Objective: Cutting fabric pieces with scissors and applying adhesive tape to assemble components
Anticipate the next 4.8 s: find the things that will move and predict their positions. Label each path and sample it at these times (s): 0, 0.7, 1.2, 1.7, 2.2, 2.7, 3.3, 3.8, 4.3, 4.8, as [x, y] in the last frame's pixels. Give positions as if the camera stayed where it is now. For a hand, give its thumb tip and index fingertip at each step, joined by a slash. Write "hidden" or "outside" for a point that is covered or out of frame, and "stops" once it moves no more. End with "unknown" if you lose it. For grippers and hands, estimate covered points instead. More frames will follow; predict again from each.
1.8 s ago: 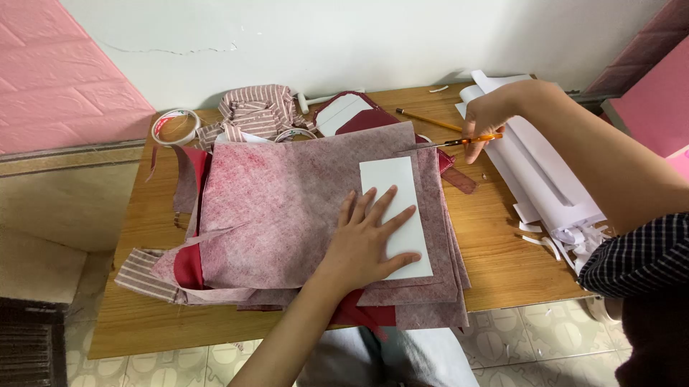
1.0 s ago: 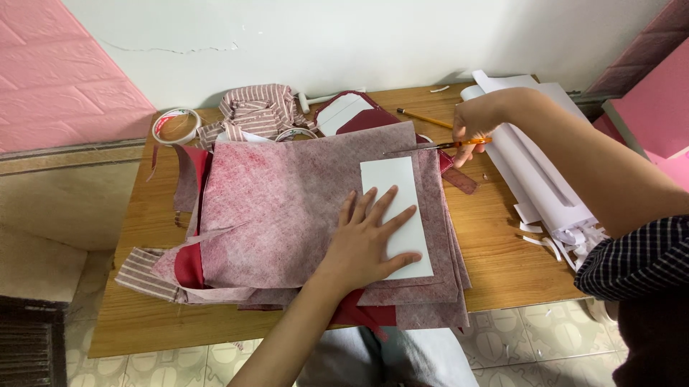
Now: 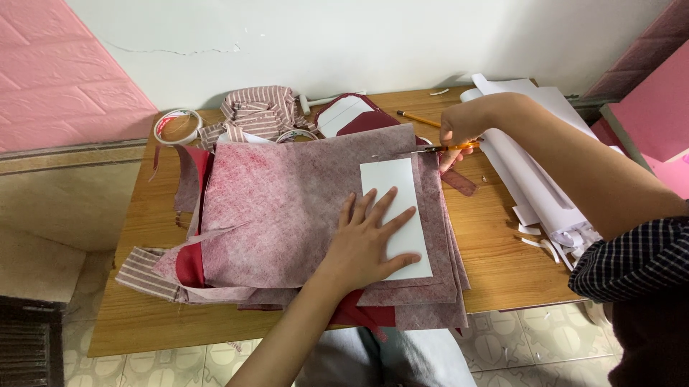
orange-handled scissors: [437, 148] [428, 148] [417, 149] [403, 153] [402, 152] [530, 170] [468, 358] [393, 365] [394, 361] [392, 360]
left hand: [418, 260]/[414, 209] [419, 259]/[414, 209] [417, 259]/[413, 208] [417, 257]/[413, 208] [415, 257]/[412, 208] [418, 259]/[411, 205] [369, 286]/[371, 260] [355, 290]/[359, 273] [354, 295]/[356, 281] [362, 295]/[365, 290]
right hand: [453, 148]/[459, 153] [444, 152]/[445, 161] [431, 151]/[440, 156] [411, 164]/[427, 165] [414, 157]/[428, 165] [523, 198]/[559, 202] outside [375, 370]/outside [385, 359]/outside [377, 373]/outside

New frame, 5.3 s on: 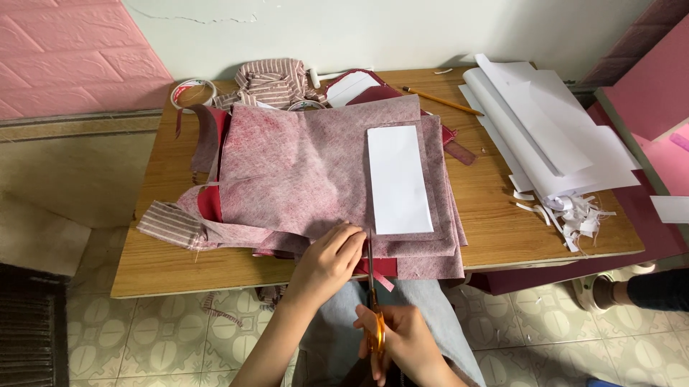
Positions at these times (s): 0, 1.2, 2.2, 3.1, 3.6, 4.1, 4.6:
orange-handled scissors: [372, 301] [371, 296] [373, 293] [374, 284] [377, 268] [375, 268] [375, 263]
right hand: [357, 310]/[355, 334] [360, 304]/[362, 333] [361, 296]/[367, 331] [364, 285]/[368, 321] [367, 269]/[369, 302] [365, 270]/[368, 303] [363, 264]/[367, 298]

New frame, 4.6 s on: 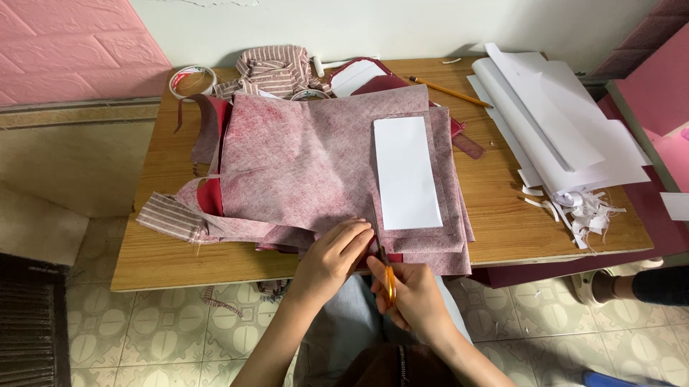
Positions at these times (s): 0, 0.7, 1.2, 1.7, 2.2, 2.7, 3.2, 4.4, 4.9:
orange-handled scissors: [384, 258] [383, 252] [382, 240] [380, 237] [383, 232] [378, 223] [378, 218] [377, 208] [378, 209]
left hand: [365, 242]/[372, 232] [363, 241]/[371, 233] [364, 241]/[369, 232] [359, 239]/[368, 230] [358, 238]/[366, 229] [359, 234]/[362, 223] [350, 228]/[359, 220] stops
right hand: [373, 259]/[376, 293] [371, 252]/[375, 284] [370, 239]/[374, 278] [369, 239]/[373, 274] [372, 232]/[375, 267] [369, 224]/[370, 257] [367, 220]/[368, 255] [365, 206]/[371, 244] [367, 208]/[371, 242]

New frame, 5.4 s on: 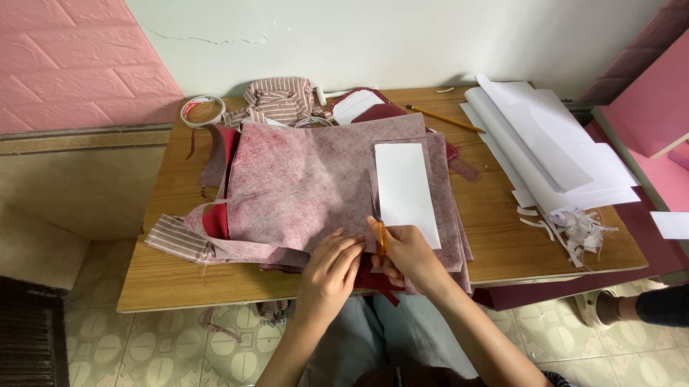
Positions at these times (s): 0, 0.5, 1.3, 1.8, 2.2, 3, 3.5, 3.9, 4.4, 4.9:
orange-handled scissors: [380, 219] [378, 221] [375, 208] [373, 197] [373, 193] [371, 181] [373, 180] [399, 221] [490, 207] [493, 206]
left hand: [358, 250]/[363, 245] [356, 249]/[363, 245] [359, 249]/[363, 244] [359, 251]/[363, 246] [360, 252]/[362, 247] [358, 251]/[362, 247] [360, 251]/[363, 249] [371, 254]/[366, 252] [432, 250]/[400, 216] [220, 198]/[167, 206]
right hand: [367, 216]/[379, 255] [369, 221]/[376, 253] [365, 206]/[385, 236] [361, 192]/[382, 224] [362, 191]/[379, 223] [361, 180]/[379, 209] [364, 175]/[375, 210] [400, 229]/[416, 266] [495, 224]/[509, 219] [423, 216]/[461, 214]

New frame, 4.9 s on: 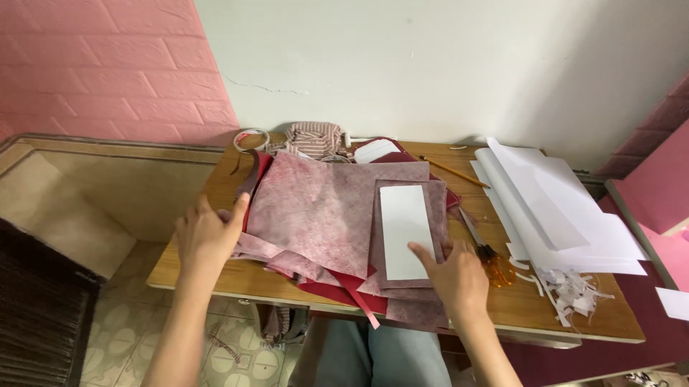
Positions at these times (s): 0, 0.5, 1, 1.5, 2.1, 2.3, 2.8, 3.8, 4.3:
white rectangular paper template: [407, 231] [408, 234] [415, 235] [466, 216] [525, 213] [525, 213] [533, 210] [515, 215] [514, 223]
rectangular mauve fabric piece: [408, 235] [410, 237] [413, 237] [429, 225] [546, 235] [545, 235] [551, 233] [460, 231] [461, 244]
bundle of mauve, red and striped fabric: [326, 226] [325, 231] [330, 225] [348, 218] [400, 262] [400, 259] [396, 251] [279, 164] [268, 159]
left hand: [244, 198]/[205, 200] [288, 228]/[221, 238] [300, 238]/[290, 233] [302, 244]/[306, 228] [373, 278]/[372, 269] [366, 245]/[358, 219] [365, 251]/[354, 229] [256, 164]/[244, 153] [372, 184]/[364, 192]
right hand: [411, 245]/[451, 252] [418, 264]/[445, 262] [423, 259]/[443, 264] [473, 247]/[479, 255] [500, 246]/[510, 255] [502, 244]/[508, 258] [504, 247]/[517, 246] [504, 241]/[503, 256] [511, 251]/[510, 262]

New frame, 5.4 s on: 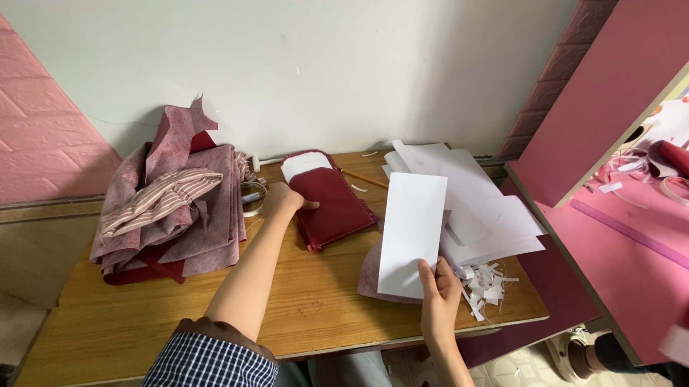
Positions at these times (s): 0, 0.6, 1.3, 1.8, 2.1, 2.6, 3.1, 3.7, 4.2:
white rectangular paper template: [411, 234] [407, 234] [396, 237] [318, 256] [379, 241] [320, 268] stops
rectangular mauve fabric piece: [374, 269] [371, 270] [365, 275] [299, 296] [330, 270] [324, 273] stops
red leather pouch with white flap: [327, 200] [309, 177] [226, 190] [224, 197] stops
left hand: [322, 204]/[280, 199] [286, 175]/[290, 182] [197, 173]/[179, 161] [290, 251]/[295, 238] [317, 247]/[304, 223] [309, 289]/[301, 264] [314, 295]/[303, 268] [314, 295]/[301, 268] [245, 249]/[227, 226]
right hand: [424, 262]/[426, 282] [421, 259]/[428, 284] [413, 264]/[407, 256] [350, 280]/[357, 298] [393, 267]/[399, 260] [341, 277]/[348, 260] [373, 269]/[368, 258] [399, 269]/[390, 261] [398, 274]/[400, 256]

